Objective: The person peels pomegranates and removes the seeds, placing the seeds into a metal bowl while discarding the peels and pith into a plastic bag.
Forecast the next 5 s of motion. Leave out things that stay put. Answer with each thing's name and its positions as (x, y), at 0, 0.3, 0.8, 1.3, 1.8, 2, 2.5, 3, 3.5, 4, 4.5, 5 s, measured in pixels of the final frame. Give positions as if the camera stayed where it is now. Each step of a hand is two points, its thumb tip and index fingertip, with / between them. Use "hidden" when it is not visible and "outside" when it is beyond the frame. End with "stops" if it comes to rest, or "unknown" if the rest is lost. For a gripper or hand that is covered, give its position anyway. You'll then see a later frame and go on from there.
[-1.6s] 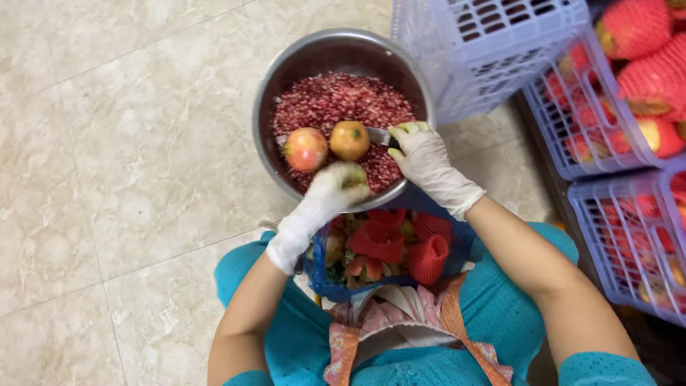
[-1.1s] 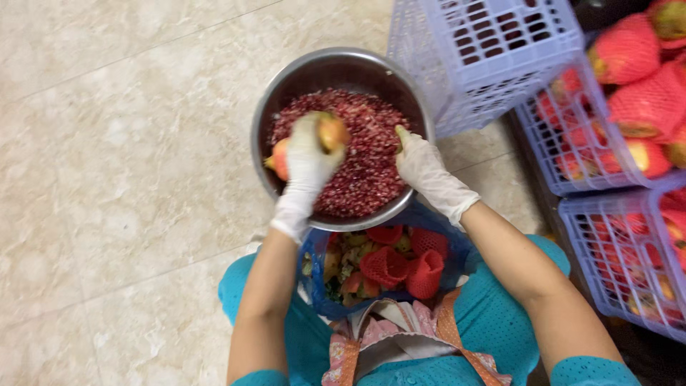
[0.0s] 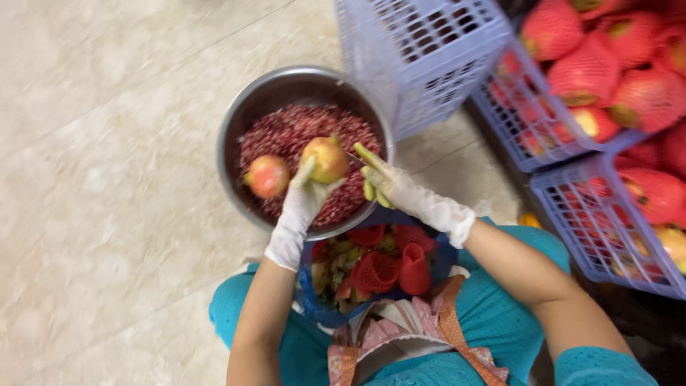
yellow-green pomegranate: (326, 159) (314, 175) (316, 183) (323, 190) (322, 178) (324, 183) (323, 179) (322, 183) (323, 188) (321, 181) (317, 181) (323, 175)
black-handled knife: (359, 162) (344, 183) (341, 195) (351, 202) (348, 186) (350, 191) (349, 183) (353, 186) (349, 184) (357, 189) (366, 194) (382, 206)
left hand: (312, 163)/(318, 146) (327, 189)/(312, 156) (332, 198)/(307, 164) (301, 177)/(325, 173) (326, 184)/(304, 158) (309, 179)/(321, 168) (326, 181)/(307, 160) (305, 169)/(332, 167) (312, 170)/(328, 167) (320, 173)/(319, 161) (332, 195)/(315, 158) (345, 183)/(317, 160)
right hand: (366, 176)/(358, 149) (344, 190)/(338, 164) (344, 196)/(338, 172) (352, 207)/(340, 175) (349, 194)/(340, 171) (351, 197)/(340, 170) (350, 192)/(340, 168) (359, 193)/(345, 166) (354, 191)/(348, 165) (347, 173)/(340, 164) (353, 184)/(340, 166) (350, 160)/(355, 178)

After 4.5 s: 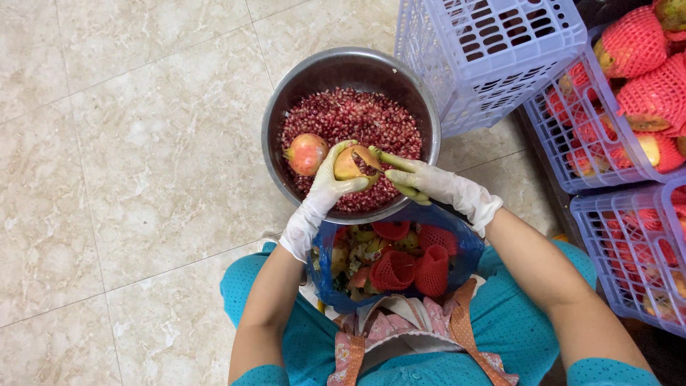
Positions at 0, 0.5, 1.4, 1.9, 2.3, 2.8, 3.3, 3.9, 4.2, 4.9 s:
yellow-green pomegranate: (356, 165) (361, 160) (364, 150) (375, 166) stops
black-handled knife: (402, 186) (416, 200) (409, 191) (405, 184) (391, 187) (401, 176) (397, 177) (406, 168) (432, 200) (480, 184)
pomegranate peel cap: hidden (374, 138) (364, 140) (368, 130) (357, 135) (363, 121) (360, 130) (371, 119) (374, 190) hidden
left hand: (366, 182)/(353, 143) (379, 173)/(354, 145) (363, 134)/(362, 127) (350, 112)/(366, 115) (344, 110)/(354, 119) (342, 116)/(345, 107) (347, 117)/(357, 123) (349, 138)/(345, 122) (355, 140)/(353, 126) (406, 172)/(403, 168)
right hand: (389, 174)/(377, 154) (388, 150)/(391, 168) (374, 173)/(373, 151) (392, 127)/(370, 118) (370, 135)/(354, 132) (385, 115)/(374, 133) (381, 122)/(375, 149) (398, 113)/(389, 131) (400, 177)/(379, 184) (449, 148)/(425, 149)

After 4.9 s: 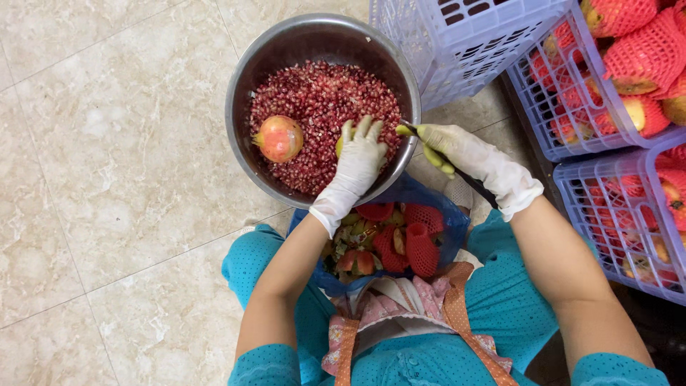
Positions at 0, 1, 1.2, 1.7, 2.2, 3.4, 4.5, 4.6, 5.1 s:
yellow-green pomegranate: (352, 148) (352, 148) (356, 146) (337, 131) (331, 134) (336, 129) (333, 129) (334, 132) (334, 140)
black-handled knife: (454, 168) (441, 165) (428, 177) (398, 195) (382, 182) (373, 166) (394, 196) (376, 173) (367, 159)
left hand: (382, 157)/(379, 153) (367, 195)/(366, 179) (370, 175)/(372, 133) (319, 131)/(327, 107) (336, 136)/(321, 114) (334, 125)/(321, 106) (336, 124)/(319, 111) (333, 123)/(321, 114) (312, 119)/(335, 124)
right hand: (421, 133)/(398, 133) (425, 112)/(406, 125) (408, 122)/(387, 132) (373, 151)/(359, 154) (357, 165)/(350, 139) (357, 160)/(352, 135) (358, 158)/(353, 131) (357, 161)/(354, 131) (364, 166)/(356, 130)

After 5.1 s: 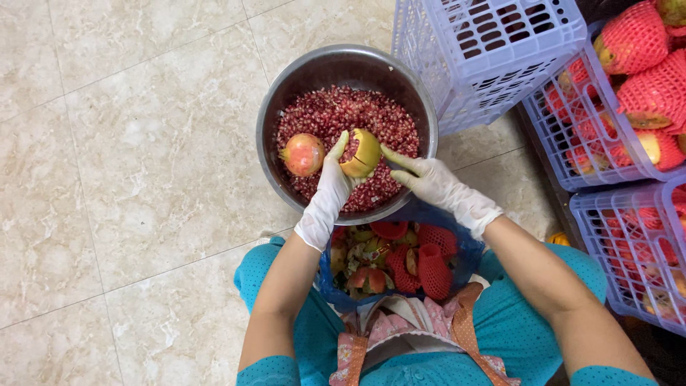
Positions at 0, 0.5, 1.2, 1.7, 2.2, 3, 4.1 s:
yellow-green pomegranate: (360, 153) (359, 145) (361, 154) (362, 142) (361, 152) (372, 149) (376, 142)
black-handled knife: (394, 170) (421, 209) (392, 172) (420, 208) (392, 170) (409, 203) (411, 195)
left hand: (343, 132)/(363, 138) (360, 143)/(348, 123) (345, 132)/(370, 144) (361, 140)/(348, 127) (343, 133)/(371, 145) (367, 149)/(357, 141) (382, 156)/(361, 133)
right hand: (391, 177)/(385, 143) (393, 167)/(380, 157) (391, 176)/(386, 140) (388, 170)/(380, 148) (389, 178)/(385, 136) (375, 135)/(375, 144) (397, 121)/(386, 141)

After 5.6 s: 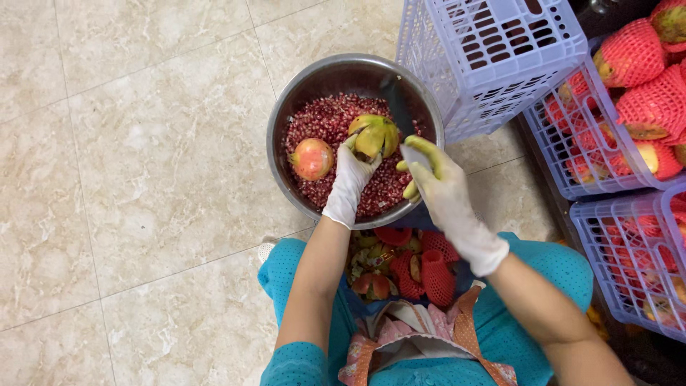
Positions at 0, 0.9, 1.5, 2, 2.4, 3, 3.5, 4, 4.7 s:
black-handled knife: (407, 137) (386, 164) (397, 148) (396, 150) (424, 139) (390, 159) (396, 149) (386, 163) (429, 133)
left hand: (354, 137)/(364, 132) (362, 133)/(374, 123) (366, 133)/(376, 125) (367, 122)/(372, 120) (354, 131)/(362, 125) (364, 132)/(373, 124) (359, 139)/(367, 129) (363, 141)/(370, 134) (371, 131)/(371, 127)
right hand: (413, 172)/(409, 152) (392, 186)/(383, 188) (397, 177)/(389, 181) (406, 166)/(396, 173) (408, 170)/(394, 175) (396, 177)/(383, 187) (401, 180)/(391, 187) (400, 183)/(389, 190) (414, 167)/(398, 173)

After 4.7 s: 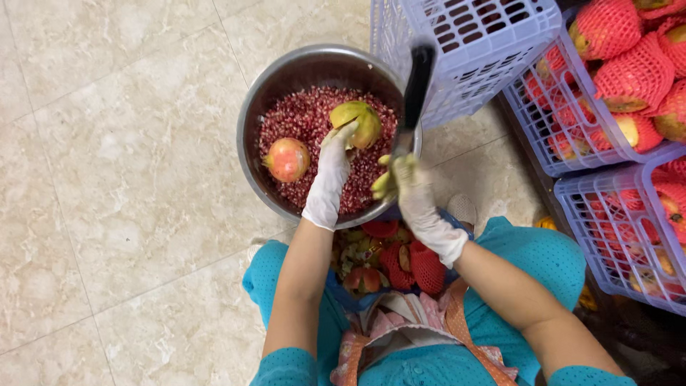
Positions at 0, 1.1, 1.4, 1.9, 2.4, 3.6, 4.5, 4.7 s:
black-handled knife: (407, 127) (362, 156) (366, 162) (379, 154) (378, 156) (377, 161) (381, 150) (382, 149)
left hand: (351, 127)/(352, 122) (338, 130)/(349, 125) (338, 129)/(347, 122) (341, 131)/(352, 121) (340, 134)/(353, 122) (341, 129)/(349, 121) (336, 130)/(349, 117) (346, 133)/(355, 118)
right hand: (395, 164)/(380, 171) (379, 178)/(366, 190) (381, 181)/(368, 190) (382, 188)/(371, 193) (384, 194)/(375, 200) (394, 185)/(380, 195) (398, 174)/(384, 187) (393, 176)/(378, 187)

